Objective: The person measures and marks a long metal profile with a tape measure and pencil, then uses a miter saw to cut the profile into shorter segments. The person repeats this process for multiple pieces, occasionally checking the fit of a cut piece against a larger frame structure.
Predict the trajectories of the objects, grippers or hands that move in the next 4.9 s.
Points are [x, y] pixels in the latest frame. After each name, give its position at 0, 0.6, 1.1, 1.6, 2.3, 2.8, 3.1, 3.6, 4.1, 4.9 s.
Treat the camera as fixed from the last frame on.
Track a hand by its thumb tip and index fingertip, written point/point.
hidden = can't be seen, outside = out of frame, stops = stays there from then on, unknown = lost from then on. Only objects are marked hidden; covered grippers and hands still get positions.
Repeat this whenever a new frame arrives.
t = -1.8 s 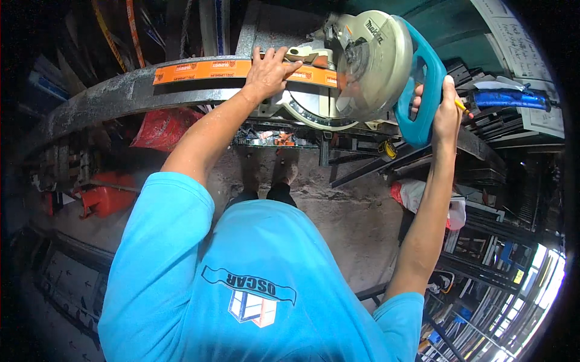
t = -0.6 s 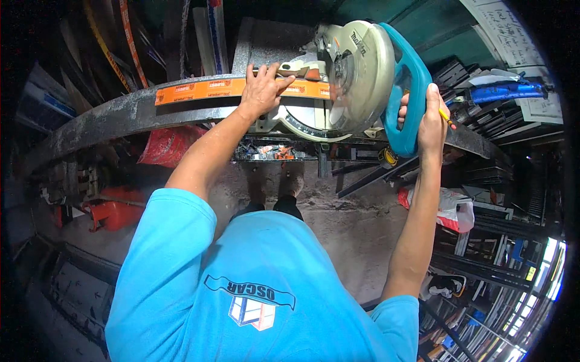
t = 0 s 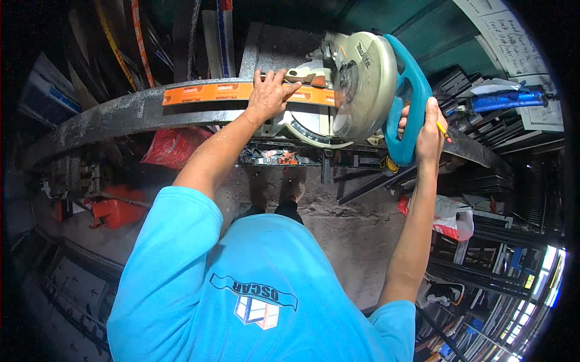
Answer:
dark metal profile with orange film: [250, 92] [250, 93] [212, 93] [212, 96] [230, 95] [254, 89] [251, 90] [256, 87] stops
miter saw with teal handle: [373, 91] [376, 88] [377, 76] [376, 70] [380, 58] [387, 69] [377, 65] [380, 64] stops
yellow pencil: [443, 131] [450, 121] [455, 66] [455, 59] hidden hidden hidden hidden hidden hidden
left hand: [283, 98]/[300, 83] [285, 99]/[300, 85] [211, 100]/[227, 73] [164, 88]/[164, 87] [236, 108]/[252, 91] [260, 101]/[276, 84] [255, 98]/[273, 82] [256, 97]/[276, 82] stops
right hand: [435, 99]/[411, 109] [437, 89]/[414, 102] [439, 47]/[417, 65] [439, 41]/[418, 57] [440, 18]/[423, 37] [433, 19]/[424, 22] [426, 11]/[411, 13] [431, 16]/[415, 19] [433, 17]/[416, 22] [436, 16]/[420, 22]

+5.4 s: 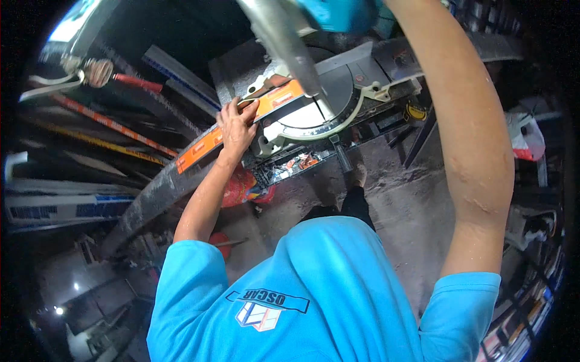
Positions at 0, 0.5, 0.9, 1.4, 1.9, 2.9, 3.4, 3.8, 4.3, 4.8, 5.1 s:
miter saw with teal handle: [295, 32] [303, 23] [310, 28] [311, 50] [313, 53] [313, 55] [313, 55] [312, 56] stops
yellow pencil: hidden hidden outside [399, 6] [406, 21] [410, 27] [410, 31] [409, 33] [408, 37] [408, 43] [406, 46]
right hand: outside outside outside outside/[353, 30] [359, 2]/[359, 39] [362, 5]/[361, 40] [362, 7]/[361, 43] [361, 7]/[360, 43] [364, 10]/[361, 45] [365, 12]/[360, 48] [364, 17]/[361, 51]

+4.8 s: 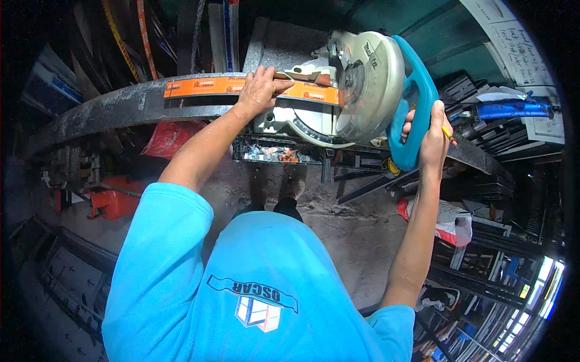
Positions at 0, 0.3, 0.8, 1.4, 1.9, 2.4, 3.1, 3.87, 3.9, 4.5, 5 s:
dark metal profile with orange film: [252, 86] [253, 85] [255, 86] [220, 110] [259, 154] [301, 162] [323, 170] [334, 177] [347, 182] [332, 171] [334, 175]
miter saw with teal handle: [376, 91] [376, 92] [384, 82] [389, 80] [398, 51] [398, 51] [409, 47] [399, 38] [429, 55] [389, 29] [391, 42]
yellow pencil: [448, 135] [446, 136] [465, 98] [461, 106] [380, 162] [398, 90] [414, 60] [435, 18] [466, 42] hidden hidden
left hand: [276, 93]/[292, 82] [275, 93]/[292, 81] [272, 94]/[292, 82] [209, 130]/[213, 99] [266, 154]/[260, 141] [308, 152]/[304, 148] [328, 150]/[323, 153] [355, 158]/[347, 164] [361, 161]/[354, 167] [339, 152]/[331, 158] [341, 151]/[332, 161]
right hand: [442, 102]/[416, 113] [440, 104]/[415, 115] [448, 72]/[424, 89] [469, 77]/[471, 67] [373, 146]/[393, 128] [380, 88]/[412, 50] [410, 59]/[413, 49] [440, 50]/[441, 30] [453, 59]/[449, 42] [407, 14]/outside [408, 26]/[403, 3]

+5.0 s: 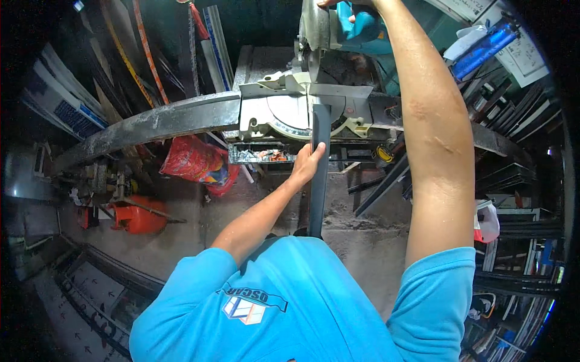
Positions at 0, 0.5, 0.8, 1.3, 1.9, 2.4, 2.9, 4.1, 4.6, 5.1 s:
miter saw with teal handle: [326, 29] [325, 38] [323, 46] [327, 54] [330, 59] [329, 59] [328, 59] [329, 64] stops
yellow pencil: hidden hidden [336, 18] [347, 26] [351, 37] [349, 38] [348, 38] [352, 48] [351, 53] [352, 56]
right hand: [326, 8]/outside [327, 25]/[332, 8] [320, 37]/[350, 12] [322, 42]/[348, 18] [326, 52]/[354, 24] [326, 51]/[353, 25] [325, 52]/[354, 20] [318, 63]/[359, 28] [315, 67]/[358, 30] [320, 68]/[358, 32]

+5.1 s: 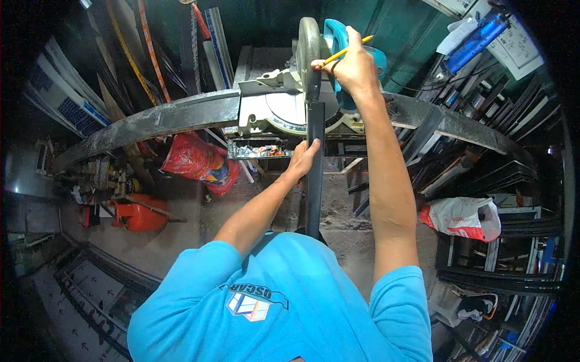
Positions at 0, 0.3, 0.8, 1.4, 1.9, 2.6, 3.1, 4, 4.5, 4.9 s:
dark metal profile with orange film: [314, 168] [314, 169] [315, 168] [253, 176] [286, 178] [299, 155] [315, 158] [316, 161] [316, 164] [313, 165]
miter saw with teal handle: [322, 62] [322, 63] [323, 56] [307, 49] [305, 27] [305, 27] [300, 24] [316, 20] [320, 24] [313, 30]
yellow pencil: [344, 52] [344, 53] [343, 41] [352, 20] [299, 199] [319, 103] [314, 20] hidden hidden hidden
left hand: [316, 139]/[313, 153] [317, 139]/[313, 152] [317, 138]/[314, 151] [209, 156]/[222, 154] [247, 173]/[266, 177] [301, 148]/[303, 146] [316, 145]/[315, 143] [318, 142]/[316, 148] stops
right hand: [315, 63]/[350, 29] [310, 66]/[349, 31] [312, 56]/[348, 24] [318, 17]/outside [281, 196]/[289, 157] [305, 100]/[318, 69] [315, 15]/[312, 1] [320, 0]/outside outside [331, 12]/[322, 6]

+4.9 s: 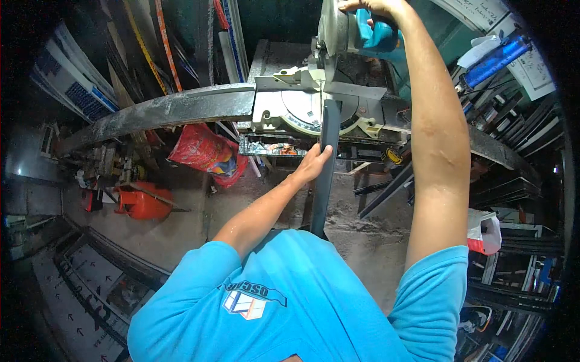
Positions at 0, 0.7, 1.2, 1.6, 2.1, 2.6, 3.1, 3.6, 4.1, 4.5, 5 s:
miter saw with teal handle: [343, 31] [349, 43] [352, 49] [354, 50] [352, 49] [351, 50] [352, 51] [353, 51] stops
yellow pencil: hidden [372, 15] [373, 21] [375, 22] [372, 22] [371, 22] [372, 24] [374, 28] [372, 32] [372, 35] [372, 37]
right hand: [360, 13]/[351, 6] [349, 28]/[376, 4] [345, 34]/[378, 11] [346, 34]/[377, 10] [345, 33]/[372, 11] [348, 33]/[374, 11] [347, 29]/[368, 15] [343, 39]/[376, 14] [341, 43]/[375, 17] stops

